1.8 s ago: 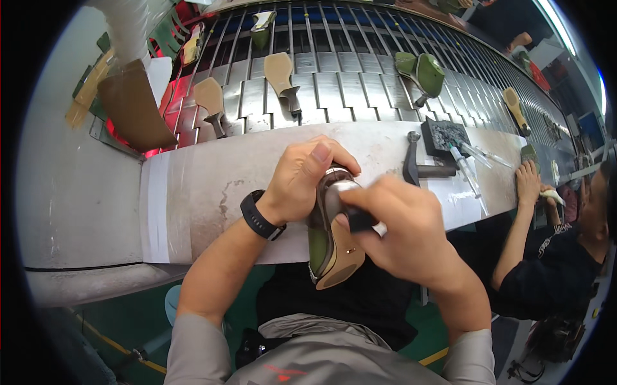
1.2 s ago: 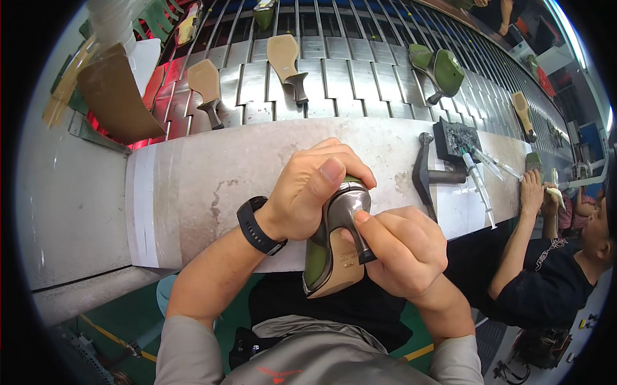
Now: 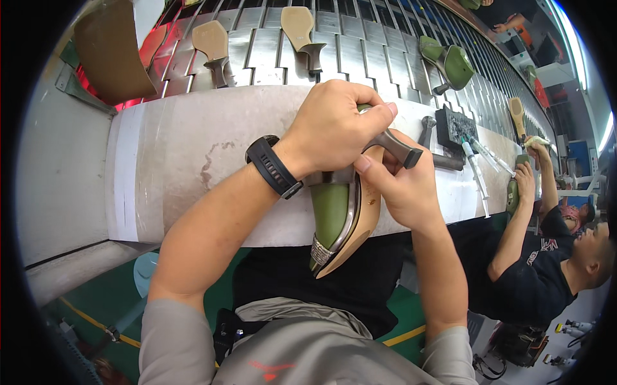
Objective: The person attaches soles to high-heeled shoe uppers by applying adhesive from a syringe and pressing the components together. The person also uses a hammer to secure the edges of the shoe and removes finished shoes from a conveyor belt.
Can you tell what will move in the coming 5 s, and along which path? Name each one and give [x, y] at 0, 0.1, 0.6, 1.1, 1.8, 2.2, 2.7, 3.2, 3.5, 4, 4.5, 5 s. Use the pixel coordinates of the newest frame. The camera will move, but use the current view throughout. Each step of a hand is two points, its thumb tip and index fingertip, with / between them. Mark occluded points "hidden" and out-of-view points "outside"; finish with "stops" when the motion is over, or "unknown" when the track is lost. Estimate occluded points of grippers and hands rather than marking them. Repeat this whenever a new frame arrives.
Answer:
high-heeled shoe on green last: [347, 197] [348, 197] [342, 196] [338, 198] [313, 198] [308, 192] [295, 195] [294, 199] [304, 184] [326, 177] [340, 169] [347, 172]
cobbler's hammer: [434, 157] [434, 157] [434, 157] [434, 157] [434, 157] [434, 157] [434, 157] [434, 157] [434, 157] [407, 157] [412, 228] [416, 214]
left hand: [389, 108]/[377, 118] [391, 106]/[377, 116] [384, 104]/[372, 113] [380, 104]/[371, 113] [296, 250]/[290, 182] [299, 245]/[290, 182] [295, 243]/[290, 192] [309, 252]/[286, 206] [312, 265]/[295, 210] [306, 221]/[307, 163] [344, 196]/[358, 110] [335, 210]/[373, 134]
right hand: [355, 159]/[360, 145] [350, 160]/[357, 144] [349, 171]/[344, 167] [344, 208]/[348, 161] [343, 221]/[357, 153] [339, 203]/[352, 165] [302, 230]/[311, 170] [309, 232]/[310, 184] [309, 227]/[308, 176] [419, 182]/[418, 160] [386, 208]/[395, 180] [428, 211]/[401, 186]

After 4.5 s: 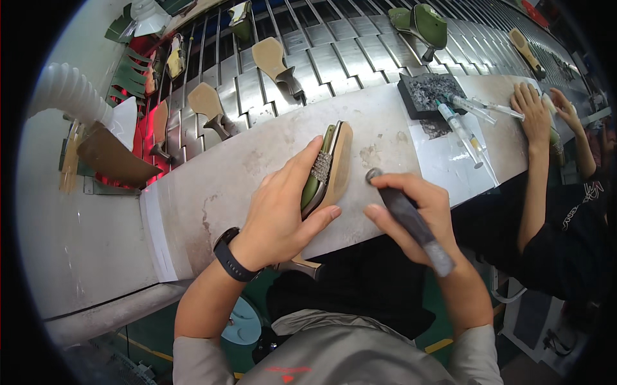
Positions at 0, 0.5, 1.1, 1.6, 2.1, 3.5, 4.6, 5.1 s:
high-heeled shoe on green last: [320, 188] [323, 189] [323, 182] [317, 189] [309, 198] [204, 215] [230, 258] [264, 221]
cobbler's hammer: [410, 219] [392, 206] [385, 178] [378, 175] [326, 282] [399, 229] outside [355, 307]
left hand: [334, 208]/[317, 134] [329, 222]/[330, 151] [324, 226]/[319, 144] [318, 223]/[310, 142] [324, 230]/[308, 152] [223, 221]/[173, 106] [322, 336]/[253, 330] [311, 286]/[268, 270]
right hand: [375, 208]/[376, 180] [397, 205]/[375, 186] [355, 197]/[353, 162] [350, 183]/[345, 160] [299, 271]/[310, 242] [364, 215]/[366, 199] outside/[276, 364] [343, 299]/[334, 275]

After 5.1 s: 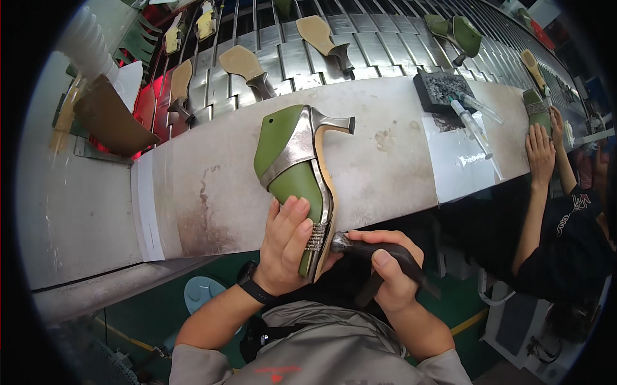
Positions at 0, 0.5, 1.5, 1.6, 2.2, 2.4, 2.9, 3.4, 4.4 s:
high-heeled shoe on green last: [301, 178] [297, 186] [295, 185] [295, 185] [299, 173] [298, 179] [300, 185] [311, 193] [291, 239]
cobbler's hammer: [386, 260] [381, 255] [380, 255] [380, 254] [349, 333] [388, 292] [387, 216] [358, 148] [415, 150]
left hand: [335, 247]/[309, 221] [321, 254]/[317, 233] [319, 247]/[324, 235] [319, 247]/[324, 235] [319, 237]/[324, 213] [318, 242]/[299, 207] [313, 244]/[308, 223] [316, 256]/[315, 234] [189, 190]/[248, 154]
right hand: [375, 251]/[363, 232] [380, 263]/[370, 241] [369, 280]/[364, 244] [367, 280]/[363, 243] [311, 332]/[308, 307] [363, 303]/[364, 266] [359, 232]/[355, 205] [338, 155]/[337, 140] [359, 246]/[333, 225]

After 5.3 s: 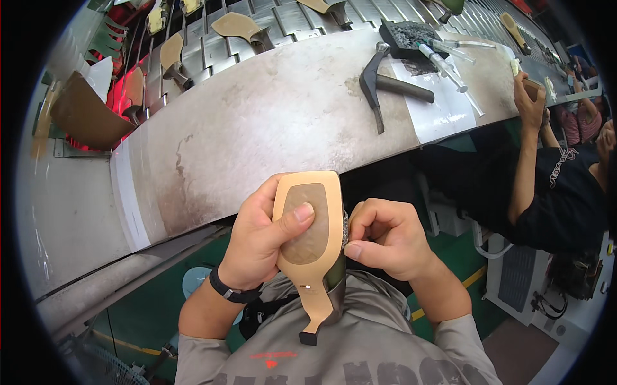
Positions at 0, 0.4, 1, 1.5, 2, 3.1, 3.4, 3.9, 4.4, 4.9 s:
high-heeled shoe on green last: [311, 250] [311, 244] [279, 96] outside outside stops
tan sole with heel: [320, 7] [320, 7] [320, 7] [320, 7] outside [299, 82] [294, 81] [311, 65] [275, 74] [275, 72]
shoe upper on green last: outside outside outside outside outside outside outside [175, 138] [187, 131] [149, 123]
left hand: [307, 200]/[313, 179] [315, 200]/[315, 180] [206, 126]/[224, 93] [273, 196]/[261, 170] [263, 181]/[258, 160] outside outside [199, 230]/[193, 204] [207, 124]/[182, 90] [132, 141]/[136, 93]
right hand: [344, 245]/[355, 237] [342, 238]/[357, 231] [398, 123]/[331, 100] outside [347, 18]/[360, 17] [306, 126]/[291, 108] [262, 137]/[264, 117] [276, 85]/[284, 85] [253, 112]/[271, 127] [272, 123]/[285, 114]

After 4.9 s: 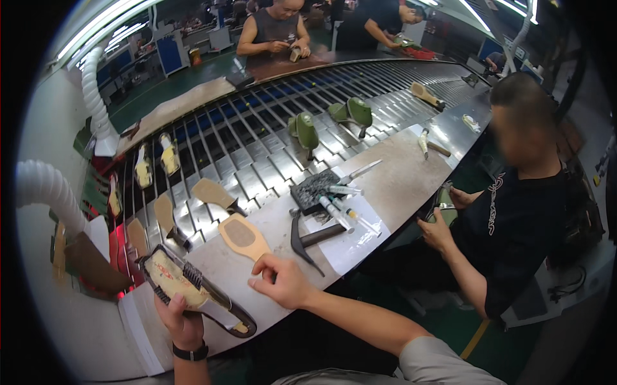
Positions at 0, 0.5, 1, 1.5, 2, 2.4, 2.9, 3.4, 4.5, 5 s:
tan sole with heel: [250, 244] [292, 297] [300, 299] [221, 340] [199, 345] [199, 346] [197, 345] [208, 327] [182, 358] [175, 366]
shoe upper on green last: [195, 291] [184, 297] [174, 301] [145, 318] [148, 323] [147, 323] [157, 324] [170, 332] [158, 335] [149, 338]
left hand: [177, 293]/[167, 260] [167, 275]/[177, 251] [164, 259]/[165, 236] [163, 312]/[186, 280] [194, 365]/[193, 300] [192, 364]/[191, 303] [201, 346]/[196, 302] [152, 294]/[208, 275] [159, 344]/[166, 330] [144, 341]/[142, 331]
right hand: [255, 279]/[262, 271] [345, 324]/[334, 303] [318, 324]/[307, 307] [238, 343]/[230, 345] [240, 350]/[256, 366] [239, 352]/[255, 367] [238, 353]/[239, 349] [236, 327]/[233, 334] [217, 367]/[227, 369] [198, 381]/[203, 376]

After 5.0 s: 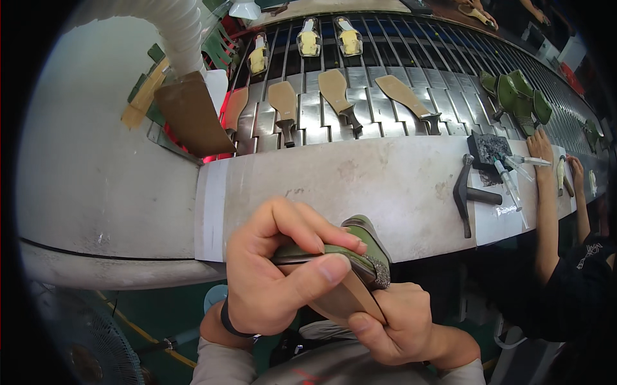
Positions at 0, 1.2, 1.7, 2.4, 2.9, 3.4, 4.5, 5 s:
tan sole with heel: [345, 298] [291, 250] [289, 240] [419, 242] [352, 255] [341, 244] [376, 237] [370, 242]
shoe upper on green last: [355, 255] [326, 228] [323, 221] [391, 231] [361, 232] [325, 217] [353, 236] [347, 240]
left hand: [336, 257]/[316, 235] [281, 185]/[269, 174] [268, 171]/[266, 166] [313, 153]/[358, 165] [329, 131]/[353, 177] [292, 152]/[362, 183] [376, 153]/[380, 160] [375, 153]/[379, 159]
right hand: [344, 316]/[349, 308] [323, 294]/[342, 294] [317, 273]/[341, 280] [470, 196]/[462, 171] [391, 268]/[405, 233] [357, 240]/[351, 212] [378, 193]/[390, 180] [356, 201]/[375, 210]

